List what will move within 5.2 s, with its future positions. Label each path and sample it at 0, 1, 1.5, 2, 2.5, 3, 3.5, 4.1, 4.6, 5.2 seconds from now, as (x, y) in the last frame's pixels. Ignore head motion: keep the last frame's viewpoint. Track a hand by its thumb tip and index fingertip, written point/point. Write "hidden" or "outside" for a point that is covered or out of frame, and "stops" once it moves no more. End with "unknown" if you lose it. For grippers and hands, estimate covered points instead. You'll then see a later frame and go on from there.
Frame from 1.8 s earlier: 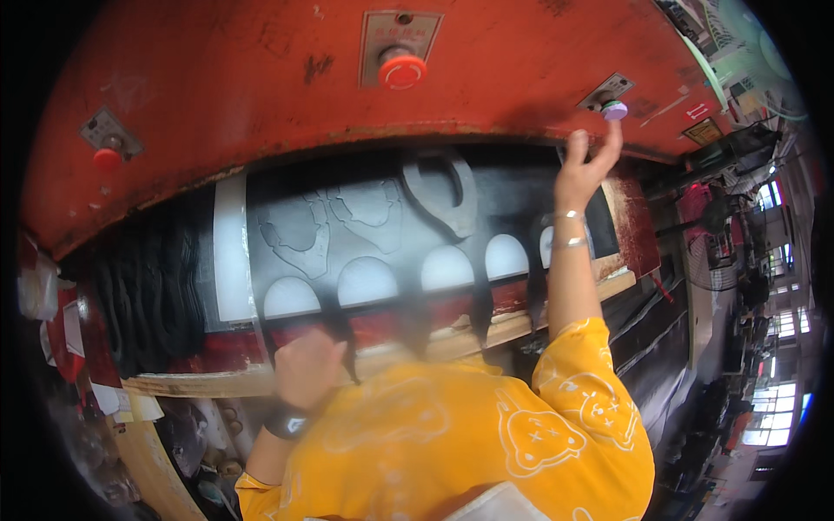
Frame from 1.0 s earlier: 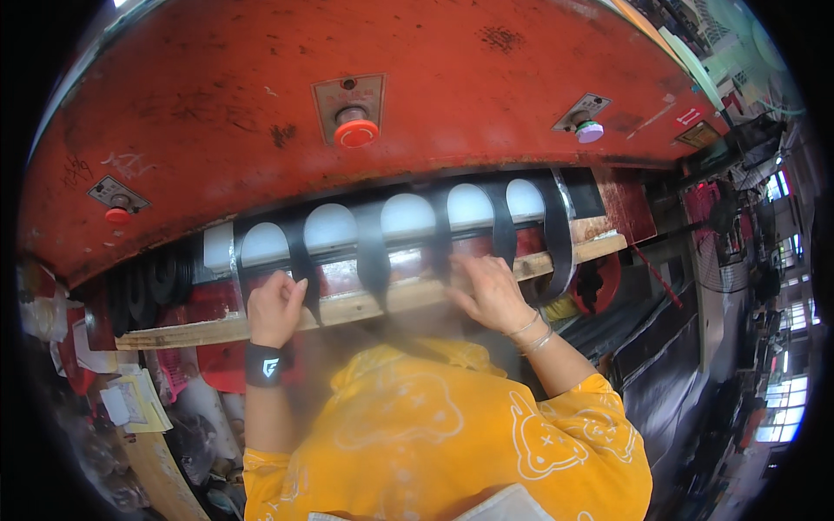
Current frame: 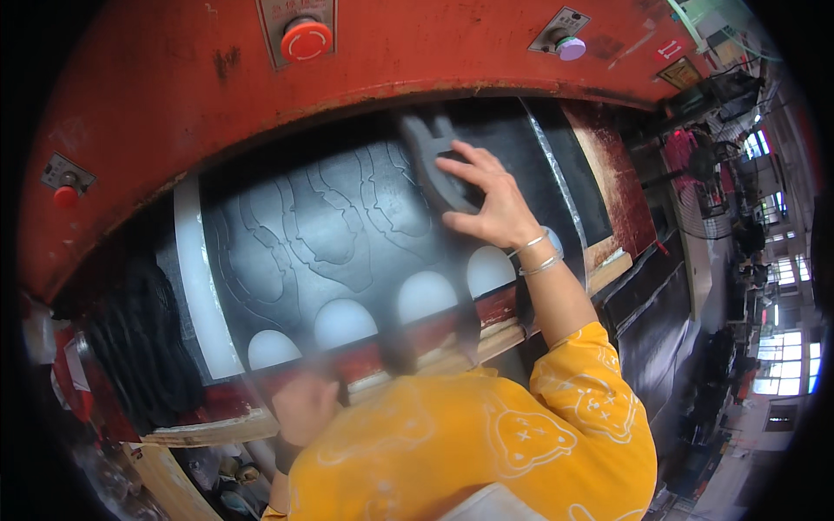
grey sole-shaped cutting die: (440, 167) hidden hidden (437, 137) (501, 147) (514, 168) (514, 168) (514, 168) (507, 143) (588, 203)
large black rubber sheet: (371, 241) (371, 241) (371, 241) (371, 241) (371, 241) (371, 241) (371, 241) (415, 248) (405, 212) (424, 215)
left hand: (333, 386)/(323, 388) (267, 252)/(260, 266) (259, 246)/(252, 264) (296, 322)/(288, 335) (321, 378)/(309, 389) (313, 371)/(305, 384) (303, 377)/(298, 389) (311, 379)/(305, 391) (239, 377)/(237, 380) (209, 317)/(195, 292)
right hand: (451, 217)/(440, 161) (536, 93)/(551, 85) (477, 215)/(487, 176) (443, 166)/(461, 117) (510, 192)/(509, 151) (589, 84)/(642, 82) (581, 246)/(583, 240) (574, 257)/(576, 259) (521, 187)/(525, 140) (569, 249)/(572, 265)

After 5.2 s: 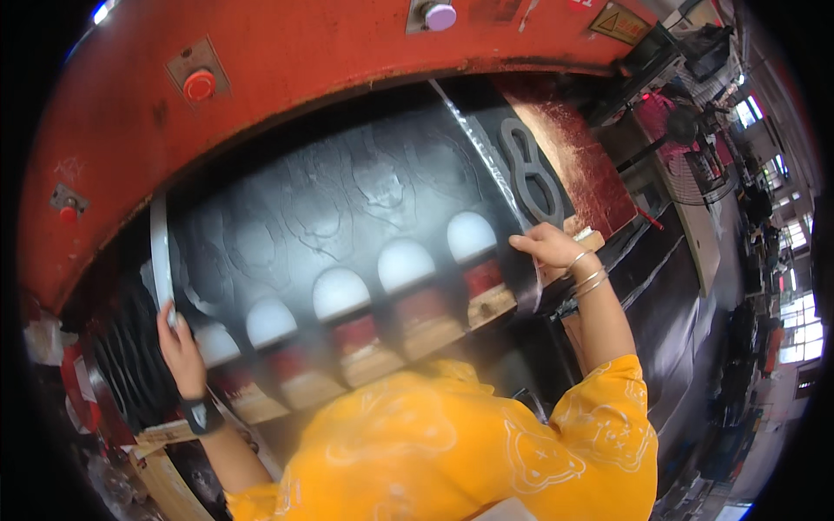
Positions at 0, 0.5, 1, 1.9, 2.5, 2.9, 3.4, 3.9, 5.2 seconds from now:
large black rubber sheet: (345, 215) (372, 246) (317, 245) (356, 259) (363, 253) (352, 255) (358, 250) (354, 241) (332, 247)
stack of black sole-shaped cutouts: hidden hidden (436, 193) (333, 121) (424, 181) (412, 183) (419, 167) (180, 134) (279, 286)
left hand: (175, 318)/(165, 299) (193, 338)/(186, 315) (432, 204)/(431, 184) (266, 72)/(291, 61) (407, 166)/(417, 130) (411, 179)/(422, 140) (380, 121)/(394, 121) (136, 159)/(143, 152) (230, 287)/(225, 248)
right hand: (515, 231)/(527, 249) (522, 270)/(510, 271) (504, 259)/(494, 266) (490, 266)/(496, 268) (469, 190)/(483, 182) (469, 185)/(483, 194) (464, 182)/(481, 195) (466, 194)/(480, 207) (384, 355)/(391, 350)

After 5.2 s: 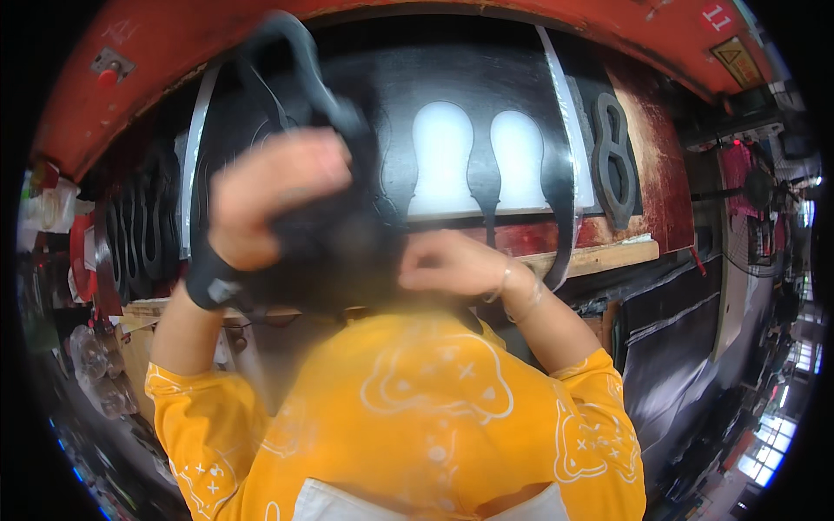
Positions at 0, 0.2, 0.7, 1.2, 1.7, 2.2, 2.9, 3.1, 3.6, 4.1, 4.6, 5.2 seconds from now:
large black rubber sheet: (395, 143) (379, 155) (299, 178) (306, 175) (300, 176) (356, 150) (394, 106) stops
stack of black sole-shaped cutouts: (319, 169) (342, 219) (204, 86) (258, 238) (68, 206) (174, 261) (175, 153) (271, 131) (349, 137) (354, 144) (395, 92) (493, 175)
left hand: (262, 157)/(271, 111) (346, 276)/(377, 248) (162, 85)/(154, 47) (269, 292)/(295, 263) (81, 179)/(70, 147) (204, 262)/(203, 239) (153, 137)/(166, 93) (227, 138)/(202, 72) (283, 164)/(282, 131) (294, 153)/(303, 130) (313, 99)/(315, 17) (431, 119)/(465, 156)
right hand: (409, 284)/(418, 282) (413, 258)/(420, 269) (397, 237)/(414, 222) (323, 276)/(340, 284) (330, 279)/(344, 273) (247, 291)/(264, 291) (369, 199)/(368, 131) (450, 163)/(443, 113) (422, 154)/(418, 114) (426, 174)/(416, 143) (440, 98)/(407, 85) (494, 87)/(477, 94)

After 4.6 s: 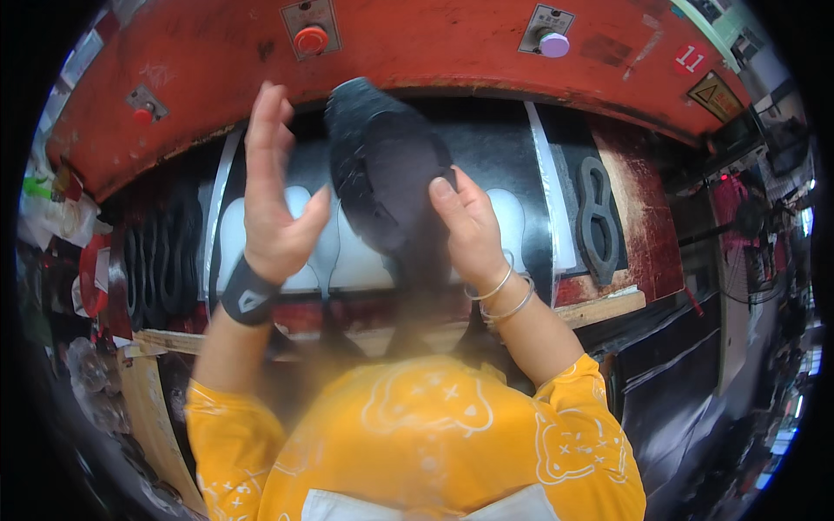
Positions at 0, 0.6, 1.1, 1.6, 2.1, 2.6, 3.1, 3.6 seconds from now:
large black rubber sheet: (319, 169) (319, 169) (319, 169) (319, 169) (319, 169) (319, 169) (402, 191) (306, 220)
stack of black sole-shaped cutouts: (397, 189) (472, 252) (544, 195) (551, 233) (484, 302) (100, 287) (130, 274) (124, 283)
left hand: (335, 187)/(337, 117) (425, 207)/(454, 234) (461, 157)/(488, 177) (481, 189)/(510, 199) (442, 312)/(453, 292) (84, 285)/(94, 274) (128, 271)/(118, 265) (232, 217)/(223, 195)
right hand: (434, 185)/(409, 171) (482, 169)/(468, 174) (649, 287)/(640, 273) (607, 354)/(601, 358) (522, 281)/(508, 232) (384, 208)/(377, 196) (567, 240)/(584, 220) (564, 208)/(574, 191)

